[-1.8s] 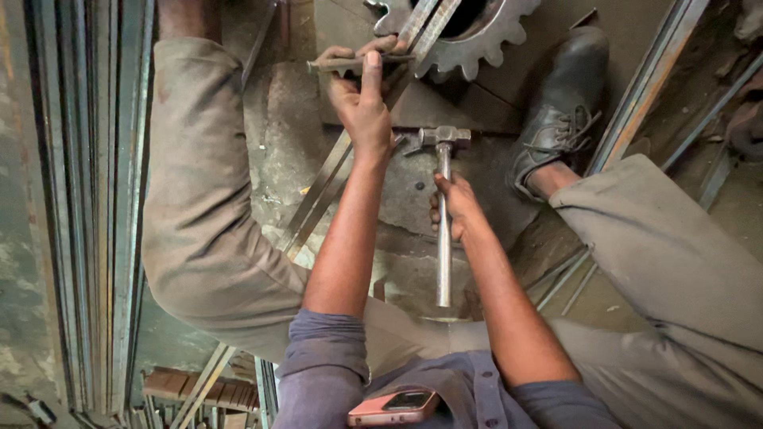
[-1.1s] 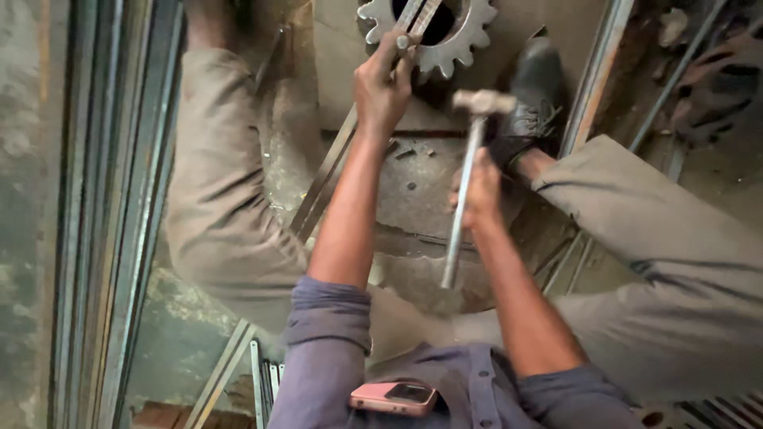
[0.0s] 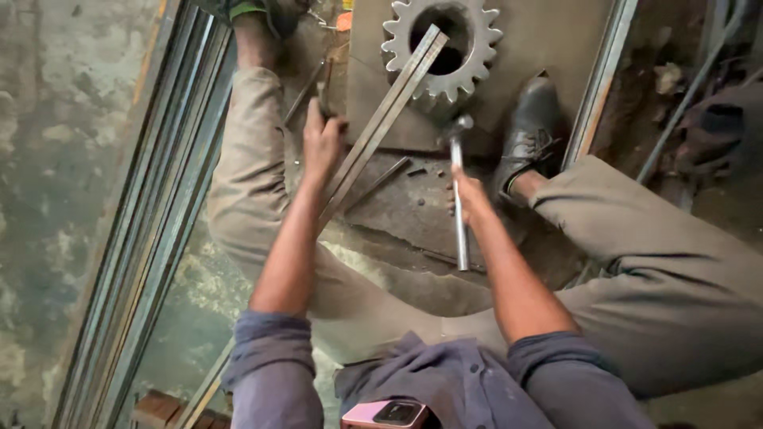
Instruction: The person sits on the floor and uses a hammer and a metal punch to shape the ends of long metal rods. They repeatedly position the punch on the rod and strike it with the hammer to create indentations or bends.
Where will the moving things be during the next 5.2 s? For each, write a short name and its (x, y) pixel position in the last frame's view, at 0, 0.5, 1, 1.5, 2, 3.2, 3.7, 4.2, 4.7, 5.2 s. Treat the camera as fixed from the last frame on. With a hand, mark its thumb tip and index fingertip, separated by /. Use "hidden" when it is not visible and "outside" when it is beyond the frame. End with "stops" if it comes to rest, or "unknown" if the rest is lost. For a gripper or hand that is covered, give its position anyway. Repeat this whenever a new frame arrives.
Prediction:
steel-handled hammer: (459, 185) (455, 183) (455, 183) (457, 183) (459, 184) (449, 179) (482, 171) (481, 160) (469, 147) (460, 127)
metal punch: (322, 101) (336, 166) (349, 126) (357, 128) hidden hidden hidden hidden (386, 128) (350, 157)
pair of long metal rods: (324, 209) (339, 178) (346, 151) (352, 155) (339, 187) (328, 221) (333, 209) (338, 201) (361, 159) (336, 183)
left hand: (338, 119)/(328, 106) (342, 190)/(324, 167) (349, 145)/(339, 130) (374, 150)/(353, 136) (366, 187)/(329, 178) (345, 175)/(316, 168) (349, 200)/(332, 188) (355, 195)/(341, 188) (390, 144)/(378, 131) (360, 179)/(345, 164)
right hand: (454, 165)/(451, 187) (434, 180)/(446, 181) (438, 179)/(451, 174) (435, 178)/(446, 177) (433, 186)/(452, 173) (413, 167)/(432, 155) (462, 161)/(465, 152) (453, 167)/(460, 156) (449, 159)/(456, 148) (452, 141)/(456, 128)

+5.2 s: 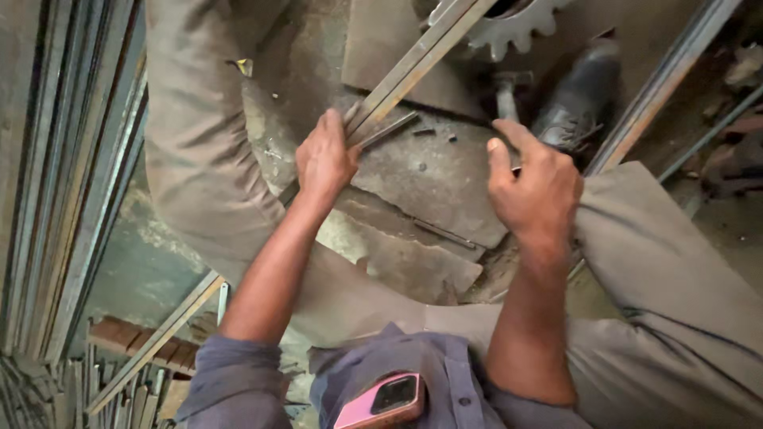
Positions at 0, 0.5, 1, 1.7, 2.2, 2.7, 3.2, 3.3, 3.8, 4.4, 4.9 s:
steel-handled hammer: (509, 125) (510, 106) (504, 113) (505, 142) (500, 132) (504, 117) (505, 117) (505, 113) (506, 116) (486, 141) (498, 132)
metal punch: (347, 118) (358, 115) (367, 104) (286, 95) (375, 28) (383, 30) (387, 33) (385, 30) (387, 34) (388, 3) (378, 18)
pair of long metal rods: (328, 155) (338, 143) (347, 133) (322, 157) (345, 132) (356, 119) (358, 118) (356, 116) (358, 120) (343, 126) (345, 125)
left hand: (356, 148)/(340, 127) (364, 134)/(355, 122) (374, 125)/(361, 108) (309, 92)/(291, 82) (389, 24)/(384, 17) (401, 20)/(396, 17) (403, 23)/(398, 19) (402, 23)/(394, 20) (406, 25)/(395, 21) (412, 8)/(415, 3) (402, 11)/(398, 6)
right hand: (494, 144)/(501, 124) (499, 137)/(508, 112) (493, 144)/(501, 118) (518, 151)/(519, 135) (499, 150)/(509, 128) (498, 149)/(508, 124) (498, 151)/(511, 123) (498, 151)/(509, 122) (495, 152)/(506, 125) (455, 171)/(471, 147) (479, 161)/(488, 141)

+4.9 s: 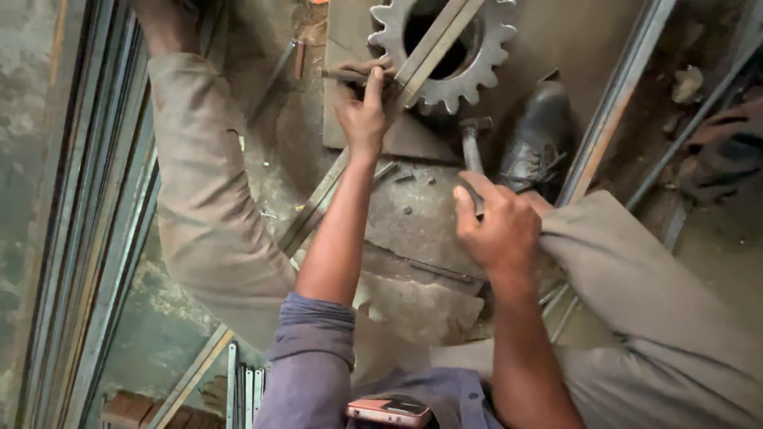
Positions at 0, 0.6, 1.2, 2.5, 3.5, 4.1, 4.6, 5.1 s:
steel-handled hammer: (473, 161) (478, 150) (477, 169) outside (472, 178) (465, 178) (459, 172) (465, 175)
metal punch: (358, 77) (360, 75) (373, 58) (396, 74) (323, 178) outside outside hidden
pair of long metal rods: (341, 170) (342, 173) (341, 170) (359, 152) (346, 177) (358, 295) stops
left hand: (377, 69)/(373, 65) (379, 69)/(371, 65) (394, 68)/(389, 61) (400, 87)/(410, 67) (340, 168)/(333, 160) outside outside unknown
right hand: (461, 189)/(467, 170) (471, 187)/(474, 168) (467, 206)/(478, 192) (540, 150)/(550, 129) (447, 183)/(459, 174) (448, 195)/(460, 148) (441, 191)/(435, 177) (448, 192)/(439, 181)

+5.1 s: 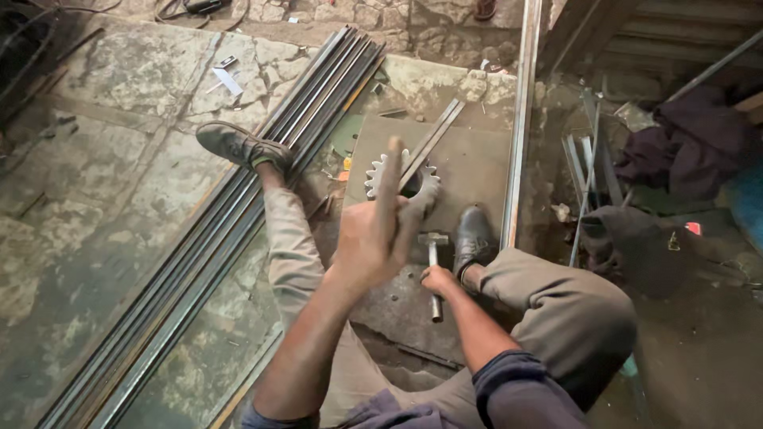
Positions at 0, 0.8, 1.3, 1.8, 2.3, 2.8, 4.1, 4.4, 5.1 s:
steel-handled hammer: (434, 268) (437, 299) (432, 261) (436, 267) (436, 274) (436, 277) (436, 288) (438, 288) (428, 286)
metal punch: hidden hidden hidden hidden hidden (347, 251) (354, 220) (358, 221) (372, 203)
pair of long metal rods: (358, 238) (358, 238) (358, 238) (358, 238) (366, 224) (351, 248) (347, 255) (348, 257) (346, 245)
left hand: (416, 208)/(392, 135) (489, 254)/(551, 202) (532, 323)/(580, 317) (428, 187)/(435, 145) (363, 207)/(363, 212) (350, 246)/(347, 244) (358, 215)/(357, 218) (361, 216)/(359, 218) (379, 205)/(376, 200)
right hand: (424, 279)/(418, 275) (422, 277)/(419, 273) (423, 279)/(420, 275) (426, 283)/(419, 279) (426, 281)/(429, 253) (431, 258)/(422, 263) (428, 272)/(432, 265) (428, 272)/(433, 264) (427, 267)/(428, 283)

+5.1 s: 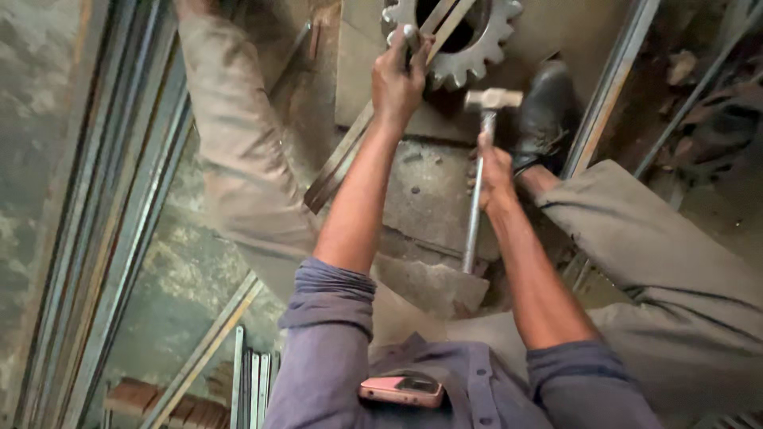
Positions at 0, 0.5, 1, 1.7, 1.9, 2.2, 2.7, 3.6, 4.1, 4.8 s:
steel-handled hammer: (482, 164) (635, 26) (499, 177) (511, 183) (520, 174) (529, 161) (536, 157) (536, 152) (541, 147) (550, 152)
metal punch: (411, 39) (436, 68) (346, 86) (350, 186) (351, 180) (353, 172) (357, 157) (380, 138) (365, 156) hidden
pair of long metal rods: (367, 125) (376, 136) (377, 136) (351, 189) (343, 192) (342, 177) (355, 164) (380, 139) stops
left hand: (426, 44)/(419, 32) (442, 79)/(438, 67) (362, 97)/(353, 78) (361, 200)/(336, 169) (361, 198)/(340, 172) (356, 192)/(345, 163) (366, 175)/(355, 147) (389, 156)/(373, 136) (376, 182)/(359, 152) (373, 176)/(363, 138)
right hand: (484, 137)/(482, 159) (484, 116)/(500, 112) (485, 158)/(487, 176) (502, 198)/(494, 176) (515, 191)/(514, 181) (524, 174)/(520, 150) (530, 157)/(524, 142) (533, 142)/(528, 134) (522, 138)/(532, 132) (532, 133)/(540, 131)

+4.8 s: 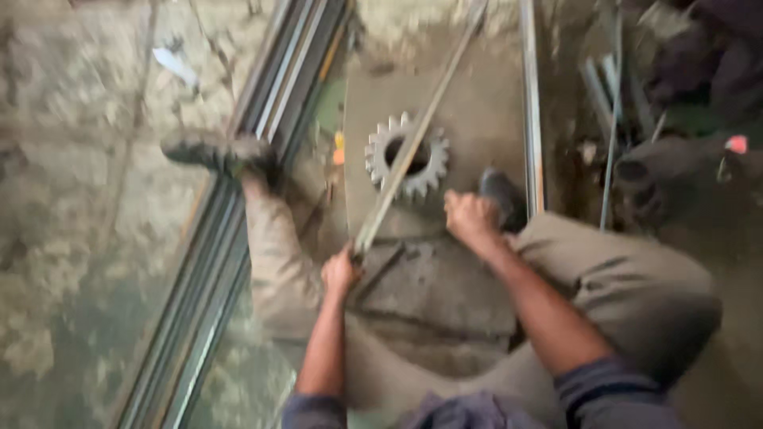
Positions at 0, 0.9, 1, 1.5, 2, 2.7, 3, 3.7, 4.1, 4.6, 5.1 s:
steel-handled hammer: (463, 214) (450, 231) (450, 233) (427, 227) (409, 266) (406, 244) stops
metal punch: hidden (302, 238) (288, 244) (319, 238) (342, 258) (345, 260) (336, 262) (331, 271) (352, 243) (366, 223) (365, 223)
pair of long metal rods: (361, 244) (360, 249) (360, 249) (360, 249) (372, 228) (378, 235) (383, 228) (378, 234) (388, 223) (399, 209) (399, 206)
left hand: (362, 270)/(352, 243) (270, 219)/(279, 218) (259, 224)/(270, 220) (332, 224)/(335, 221) (360, 257)/(344, 240) (358, 267)/(342, 255) (355, 275)/(332, 260) (349, 286)/(329, 274) (365, 254)/(350, 245) (380, 237)/(362, 230) (378, 239)/(361, 229)
right hand: (446, 205)/(452, 204) (458, 229)/(456, 222) (459, 231)/(453, 222) (420, 231)/(424, 224) (385, 287)/(391, 284) (393, 287)/(392, 281) (410, 282)/(387, 274) (416, 279)/(397, 279) stops

